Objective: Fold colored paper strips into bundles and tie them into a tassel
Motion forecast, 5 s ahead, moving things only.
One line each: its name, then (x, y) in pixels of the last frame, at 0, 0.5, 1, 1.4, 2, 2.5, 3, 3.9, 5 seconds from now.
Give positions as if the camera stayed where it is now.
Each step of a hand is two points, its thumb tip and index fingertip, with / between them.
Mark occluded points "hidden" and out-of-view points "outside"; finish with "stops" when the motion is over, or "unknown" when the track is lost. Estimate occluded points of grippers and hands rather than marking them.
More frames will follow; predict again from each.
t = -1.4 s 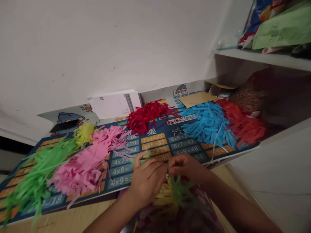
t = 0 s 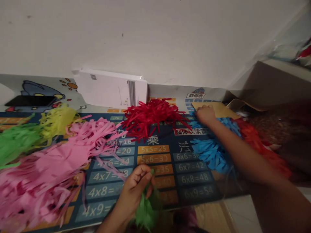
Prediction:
green fringed paper bundle: (147, 206) (148, 220) (146, 226) (147, 228) (146, 227) (166, 214) (170, 226) (176, 230) (163, 202)
left hand: (154, 173)/(151, 175) (156, 177)/(153, 175) (159, 180)/(155, 178) (160, 182)/(156, 178) (161, 183)/(157, 179) (173, 210)/(172, 213) (182, 225)/(184, 220) outside/(188, 226) (184, 204)/(186, 205)

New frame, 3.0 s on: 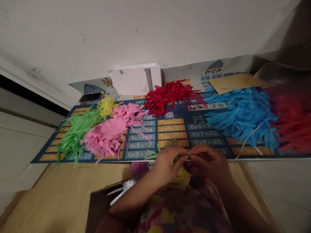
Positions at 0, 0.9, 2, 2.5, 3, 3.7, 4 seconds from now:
green fringed paper bundle: (179, 158) (183, 159) (174, 145) (180, 150) (184, 158) (191, 178) (186, 180)
thin white string: (247, 139) (247, 139) (247, 139) (244, 138) (241, 136) (211, 155) (214, 158)
left hand: (187, 156)/(189, 155) (192, 162)/(191, 156) (190, 149)/(192, 149) (192, 156)/(192, 158) (200, 162)/(200, 165) (214, 166)/(207, 168) (204, 172)/(200, 178)
right hand: (190, 156)/(192, 154) (198, 156)/(196, 160) (197, 149)/(195, 149) (232, 136)/(232, 135) (270, 121)/(264, 128) (223, 149)/(220, 153) (249, 142)/(246, 143)

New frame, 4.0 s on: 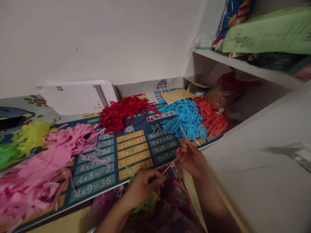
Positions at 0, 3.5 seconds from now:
thin white string: (173, 161) (191, 140)
left hand: (163, 179)/(162, 187) (157, 193)/(160, 187)
right hand: (186, 141)/(186, 143) (206, 112)/(209, 110)

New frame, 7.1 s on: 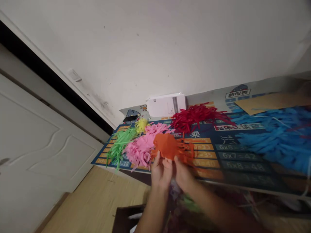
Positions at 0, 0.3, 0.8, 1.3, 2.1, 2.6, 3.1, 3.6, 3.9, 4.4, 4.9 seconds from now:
orange fringed paper sheet: (168, 146) (176, 150) (184, 151) (206, 163) (200, 157) (200, 156) (202, 153) (198, 152) (197, 152) (196, 153) (196, 151)
left hand: (161, 149)/(161, 144) (178, 170)/(175, 170) (174, 160)/(179, 149) (200, 168)/(204, 161) (188, 153)/(186, 156) (188, 152)/(185, 157) (194, 158)/(197, 161) (189, 156)/(191, 156) (186, 151)/(185, 155) (187, 151)/(183, 154) (190, 155)/(190, 154)
right hand: (175, 155)/(167, 149) (187, 144)/(179, 141) (197, 140)/(193, 136) unknown

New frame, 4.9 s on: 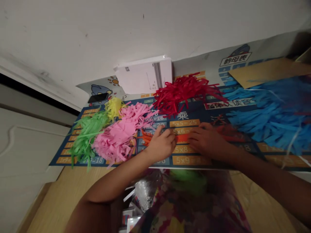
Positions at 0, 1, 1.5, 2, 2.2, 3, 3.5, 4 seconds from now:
orange fringed paper sheet: (183, 138) (181, 138) (181, 137) (181, 137) (181, 136) (182, 137) (180, 137) (188, 150)
left hand: (176, 143)/(176, 142) (171, 140)/(174, 140) (170, 137)/(168, 140) (173, 140)/(176, 140) (178, 139)/(175, 139) (171, 137)/(171, 139) (176, 140)/(178, 139) (183, 155)/(189, 153)
right hand: (190, 140)/(191, 143) (190, 136)/(191, 139) (192, 135)/(195, 137) (189, 137)/(190, 140) (188, 133)/(189, 137) (193, 134)/(195, 135) (186, 136)/(185, 139) (187, 154)/(188, 158)

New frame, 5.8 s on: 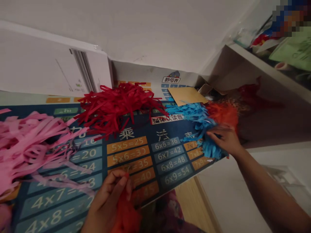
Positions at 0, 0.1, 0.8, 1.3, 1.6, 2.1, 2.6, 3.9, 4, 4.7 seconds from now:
orange fringed paper sheet: (126, 208) (127, 208) (125, 204) (124, 200) (125, 204) (126, 203) (124, 211) (125, 201) (125, 203) (127, 218)
pile of blue fringed paper: hidden (202, 127) (202, 123) (202, 127) (201, 129) (198, 127) (209, 125) stops

